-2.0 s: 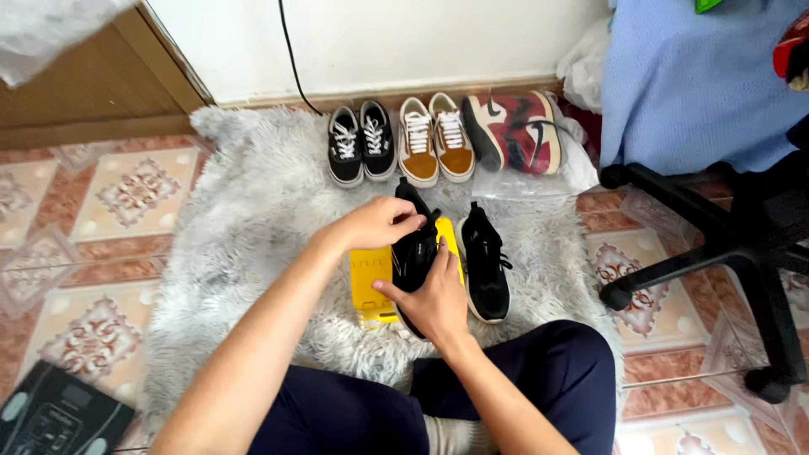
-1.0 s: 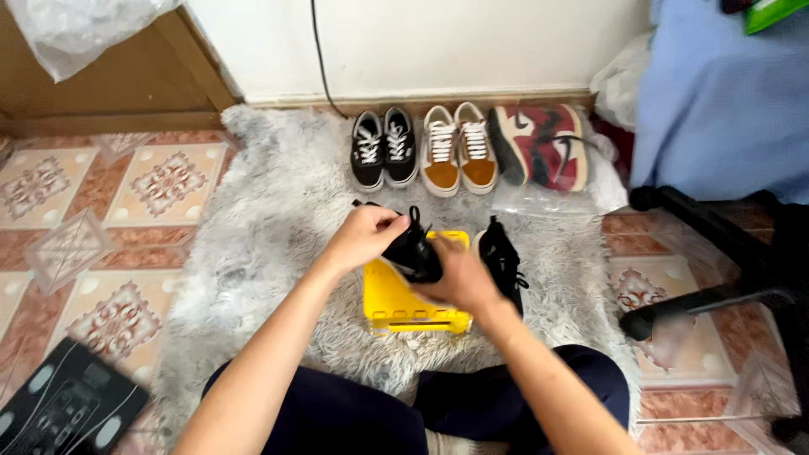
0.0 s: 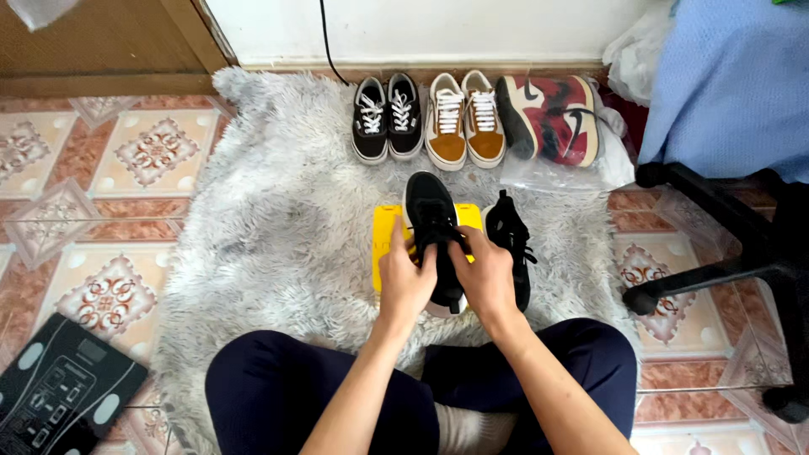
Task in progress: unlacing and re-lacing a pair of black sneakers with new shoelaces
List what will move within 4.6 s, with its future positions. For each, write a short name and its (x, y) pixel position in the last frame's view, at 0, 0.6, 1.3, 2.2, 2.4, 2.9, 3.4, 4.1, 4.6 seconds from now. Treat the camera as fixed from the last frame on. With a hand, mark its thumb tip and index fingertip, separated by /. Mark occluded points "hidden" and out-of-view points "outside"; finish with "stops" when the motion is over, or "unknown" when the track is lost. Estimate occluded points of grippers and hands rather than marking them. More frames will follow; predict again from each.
black sneaker with white sole: (435, 240) (438, 255) (438, 255) (438, 255) (438, 255) (455, 241) (484, 242) (469, 246) (485, 254)
black sneaker with white sole: (509, 246) (509, 259) (437, 219) (324, 261) (352, 262) (385, 244) (363, 237) (411, 249) (416, 249)
left hand: (433, 245)/(396, 218) (352, 311)/(355, 298) (437, 211)/(411, 185) (378, 307)/(300, 282) (392, 313)/(330, 282) (421, 293)/(364, 264) (361, 278)/(310, 266) (413, 189)/(417, 180) (410, 291)/(396, 230)
right hand: (452, 244)/(456, 228) (510, 237)/(509, 220) (452, 201)/(446, 190) (363, 223)/(352, 215) (417, 286)/(474, 230) (455, 282)/(490, 260) (487, 290)/(528, 258) (500, 197)/(500, 164) (484, 226)/(506, 216)

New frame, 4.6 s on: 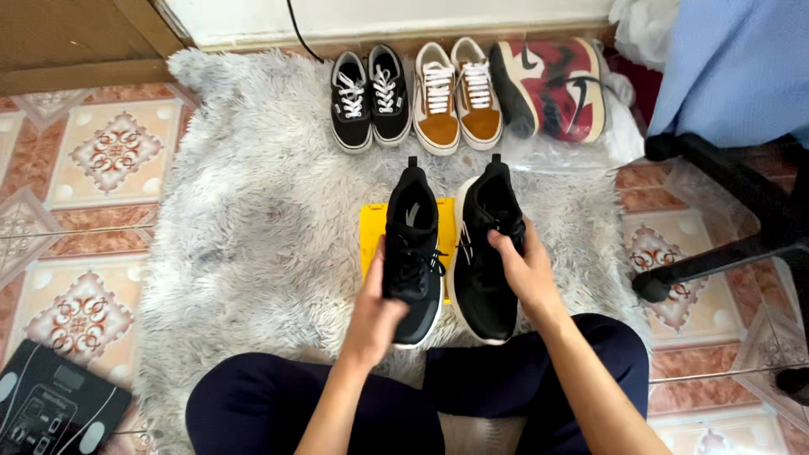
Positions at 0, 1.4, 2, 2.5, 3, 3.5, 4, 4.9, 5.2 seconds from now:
black sneaker with white sole: (488, 253) (464, 247) (468, 246) (468, 241) (465, 244) (460, 241) (465, 247) (468, 257) (465, 254)
black sneaker with white sole: (412, 255) (396, 258) stops
left hand: (408, 305)/(388, 235) (406, 217)/(396, 219) (472, 224)/(470, 218) (495, 199)/(474, 222) (484, 216)/(477, 220) (483, 210)/(477, 217) (492, 233)/(477, 235) (445, 216)/(465, 206) (440, 219)/(449, 215)
right hand: (488, 226)/(511, 210) (504, 222)/(509, 196) (435, 297)/(508, 241) (443, 298)/(490, 258) (441, 296)/(486, 248) (440, 298)/(485, 252) (437, 299)/(482, 251) (492, 219)/(499, 208) (460, 222)/(457, 216)

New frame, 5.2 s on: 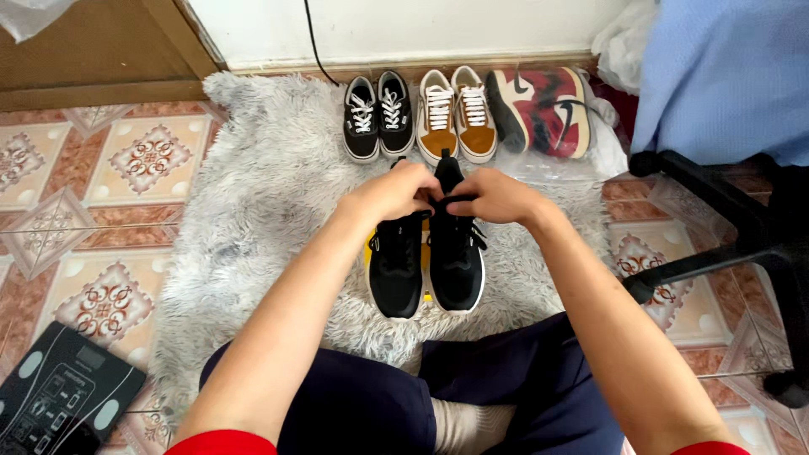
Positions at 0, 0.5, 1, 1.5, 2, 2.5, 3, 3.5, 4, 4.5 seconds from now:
black sneaker with white sole: (396, 246) (396, 246) (396, 246) (396, 241) (394, 235) (394, 224) (392, 225) (398, 217) (390, 239) (388, 240)
left hand: (433, 210)/(442, 206) (439, 213)/(449, 202) (378, 192)/(390, 187) (414, 227)/(408, 218) (402, 223)/(400, 215) (406, 207)/(403, 215) (400, 214)/(395, 214) (420, 223)/(400, 226) (355, 183)/(372, 172) (368, 203)/(377, 199)
right hand: (450, 211)/(449, 208) (464, 206)/(458, 211) (527, 144)/(521, 149) (367, 316)/(384, 267) (370, 296)/(391, 256) (367, 259)/(421, 223) (363, 262)/(419, 223) (361, 261)/(404, 232) (419, 219)/(411, 207) (380, 201)/(381, 199)

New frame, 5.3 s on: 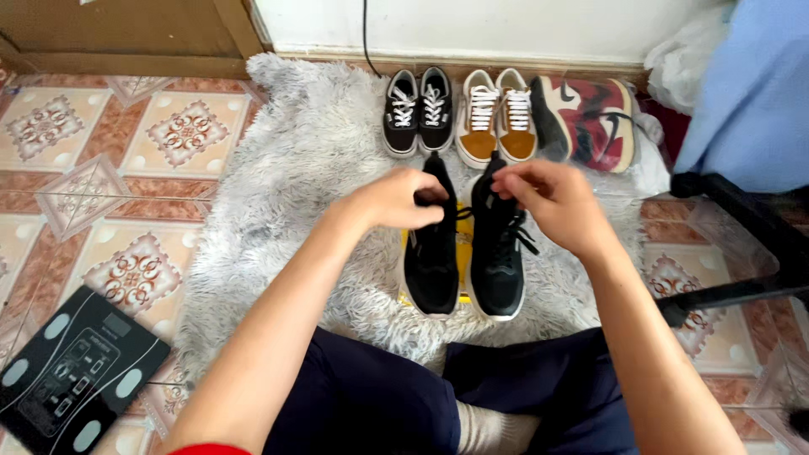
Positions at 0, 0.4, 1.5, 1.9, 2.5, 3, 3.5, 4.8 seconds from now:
black sneaker with white sole: (498, 243) (498, 242) (638, 214) (497, 322) (434, 231) stops
black sneaker with white sole: (431, 240) (437, 237) (487, 236) (496, 222) (496, 222) (491, 229) (494, 228) (502, 237)
left hand: (443, 217)/(447, 201) (451, 213)/(439, 204) (489, 192)/(485, 195) (374, 353)/(374, 322) (460, 289)/(413, 233) (535, 316)/(516, 266) (522, 277)/(504, 275) (483, 224)/(477, 221)
right hand: (502, 181)/(492, 175) (507, 221)/(510, 208) (710, 183)/(706, 201) (546, 337)/(544, 350) (459, 236)/(454, 236) (501, 237)/(509, 209) (508, 200)/(507, 197) (523, 234)/(535, 216)

